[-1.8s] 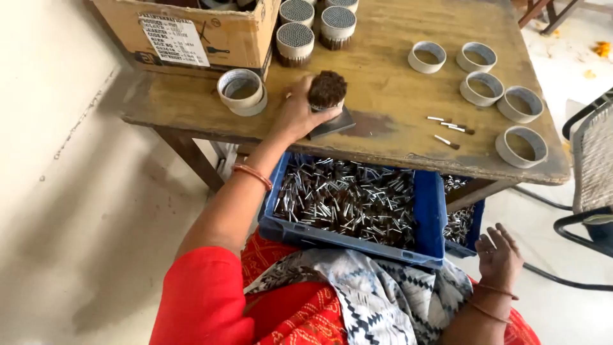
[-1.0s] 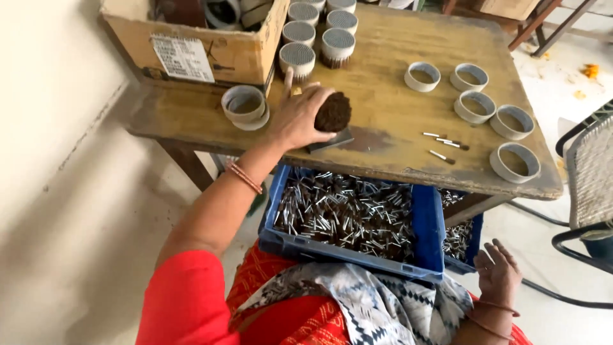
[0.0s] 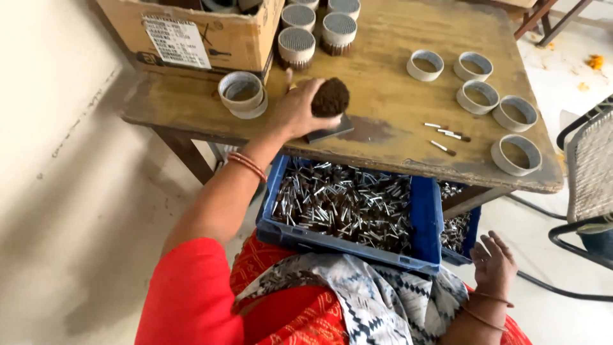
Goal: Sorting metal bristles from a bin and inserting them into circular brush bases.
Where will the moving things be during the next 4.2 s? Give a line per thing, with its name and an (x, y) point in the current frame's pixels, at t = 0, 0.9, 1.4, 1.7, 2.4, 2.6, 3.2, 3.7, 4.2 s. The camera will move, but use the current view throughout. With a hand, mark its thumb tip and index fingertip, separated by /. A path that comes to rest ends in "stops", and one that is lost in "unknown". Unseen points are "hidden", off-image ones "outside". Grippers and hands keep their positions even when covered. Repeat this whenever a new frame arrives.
ring packed with brown bristles: (329, 100) (322, 57) (327, 107) (331, 81) (330, 106) (324, 108) (321, 106) (314, 103) (314, 103)
left hand: (338, 119)/(323, 80) (343, 98)/(323, 50) (340, 124)/(323, 84) (341, 104)/(322, 66) (345, 125)/(328, 94) (339, 129)/(330, 109) (336, 125)/(318, 101) (335, 139)/(308, 80) (324, 141)/(323, 101)
right hand: (489, 238)/(492, 231) (490, 239)/(493, 232) (488, 236)/(489, 229) (491, 236)/(493, 228) (515, 244)/(512, 237) (555, 303)/(543, 293) (458, 230)/(456, 229) (453, 230)/(450, 229) (453, 231)/(451, 229)

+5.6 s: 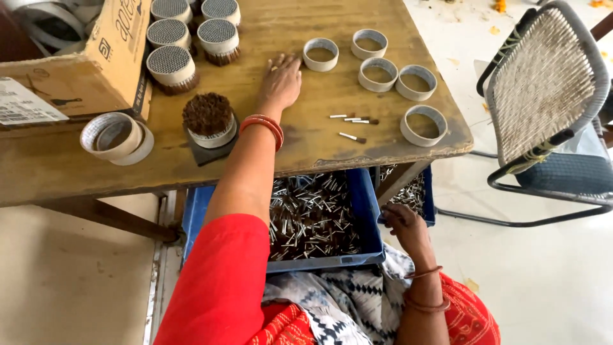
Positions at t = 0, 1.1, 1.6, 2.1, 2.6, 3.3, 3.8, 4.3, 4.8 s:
ring packed with brown bristles: (210, 121) (210, 121) (210, 121) (210, 121) (210, 121) (222, 130) (216, 122) (227, 129) (225, 139)
left hand: (299, 73)/(292, 47) (197, 202)/(206, 190) unknown
right hand: (388, 213)/(384, 208) (391, 224)/(388, 216) (391, 228)/(390, 224) (386, 227)/(383, 223) stops

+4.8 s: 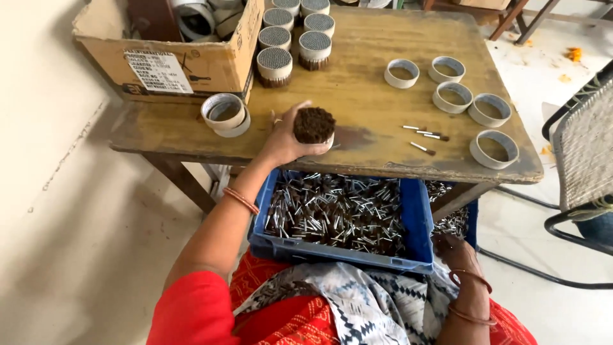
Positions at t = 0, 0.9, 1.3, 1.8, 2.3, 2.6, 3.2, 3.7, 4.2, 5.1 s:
ring packed with brown bristles: (314, 128) (312, 100) (314, 130) (309, 119) (312, 110) (312, 121) (324, 96) (302, 65) (294, 68) (294, 68)
empty beige ring: (401, 73) (401, 73) (401, 73) (401, 73) (401, 73) (401, 73) (401, 73) (401, 73) (400, 68) (354, 126)
left hand: (326, 150)/(305, 103) (327, 133)/(311, 90) (324, 151)/(302, 104) (321, 141)/(293, 99) (323, 135)/(304, 103) (321, 145)/(299, 102) (322, 111)/(330, 77) (325, 69)/(328, 67) (413, 82)/(388, 40) (371, 146)/(363, 107)
right hand: (440, 245)/(433, 237) (443, 247)/(437, 241) (440, 244)/(436, 239) (440, 246)/(439, 244) (440, 245)/(437, 242) (439, 245)/(436, 239) (439, 248)/(438, 246) (436, 245)/(436, 239) (434, 241)/(435, 234) (443, 221)/(437, 221)

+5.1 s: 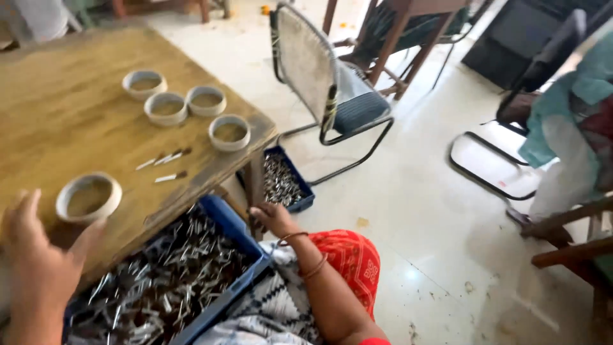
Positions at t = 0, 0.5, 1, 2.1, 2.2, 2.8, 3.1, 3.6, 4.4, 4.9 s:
handful of metal-tipped bristles: hidden hidden hidden hidden hidden (173, 270) (186, 268) (162, 280) (168, 278) (154, 264)
left hand: (104, 224)/(40, 201) (211, 279)/(218, 248) (135, 286)/(112, 263) (228, 294)/(219, 258) (225, 294)/(216, 258) (188, 281)/(178, 263) (187, 276)/(191, 267) (180, 290)/(182, 267) (193, 284)/(192, 275) (172, 273)/(173, 263)
right hand: (252, 211)/(251, 212) (238, 241)/(230, 214) (237, 250)/(228, 220) (227, 245)/(220, 218) (227, 244)/(219, 218) (171, 280)/(156, 246) (191, 256)/(186, 251) (177, 283)/(169, 262) (182, 275)/(173, 268) (173, 273)/(167, 257)

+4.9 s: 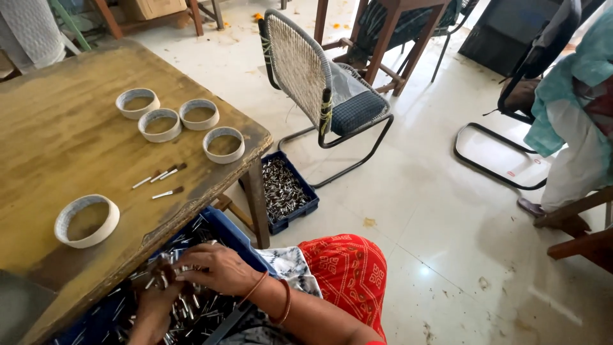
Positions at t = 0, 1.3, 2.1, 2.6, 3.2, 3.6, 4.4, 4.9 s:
handful of metal-tipped bristles: (163, 274) (188, 273) (164, 279) (177, 276) (178, 266) (174, 273) (177, 281) (175, 272)
left hand: (182, 282)/(182, 273) (203, 276)/(195, 260) (165, 254)/(176, 251) (178, 252)/(198, 250) (200, 267)/(198, 253) (196, 260)/(199, 253) (182, 252)/(195, 250) (200, 267)/(184, 246)
right hand: (182, 282)/(175, 266) (191, 270)/(184, 259) (179, 293)/(150, 292) (173, 299)/(162, 287) (193, 255)/(189, 248) (169, 284)/(163, 259) (173, 288)/(164, 272) (180, 276)/(166, 268)

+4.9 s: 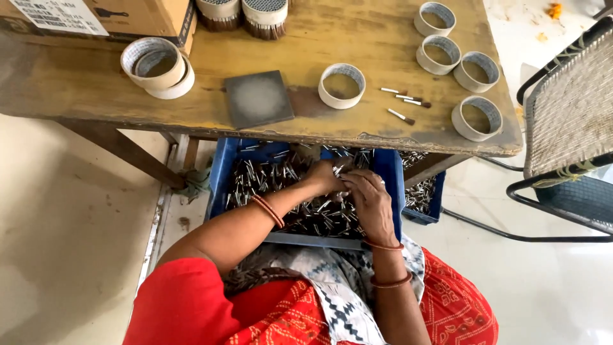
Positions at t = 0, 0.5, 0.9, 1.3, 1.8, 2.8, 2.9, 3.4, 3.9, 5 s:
left hand: (350, 188)/(350, 162) (354, 165)/(358, 173) (352, 198)/(350, 187) (351, 184)/(349, 172) (354, 173)/(356, 165) (343, 193)/(346, 188) (340, 194)/(342, 186) (334, 158)/(337, 159) (329, 181)/(332, 182) (334, 182)/(339, 176)
right hand: (349, 186)/(348, 171) (355, 185)/(353, 174) (329, 202)/(344, 162) (349, 186)/(346, 175) (355, 182)/(356, 173) (343, 205)/(364, 168) (341, 206)/(355, 169) (346, 204)/(340, 189) (342, 202)/(361, 169) (345, 198)/(355, 173)

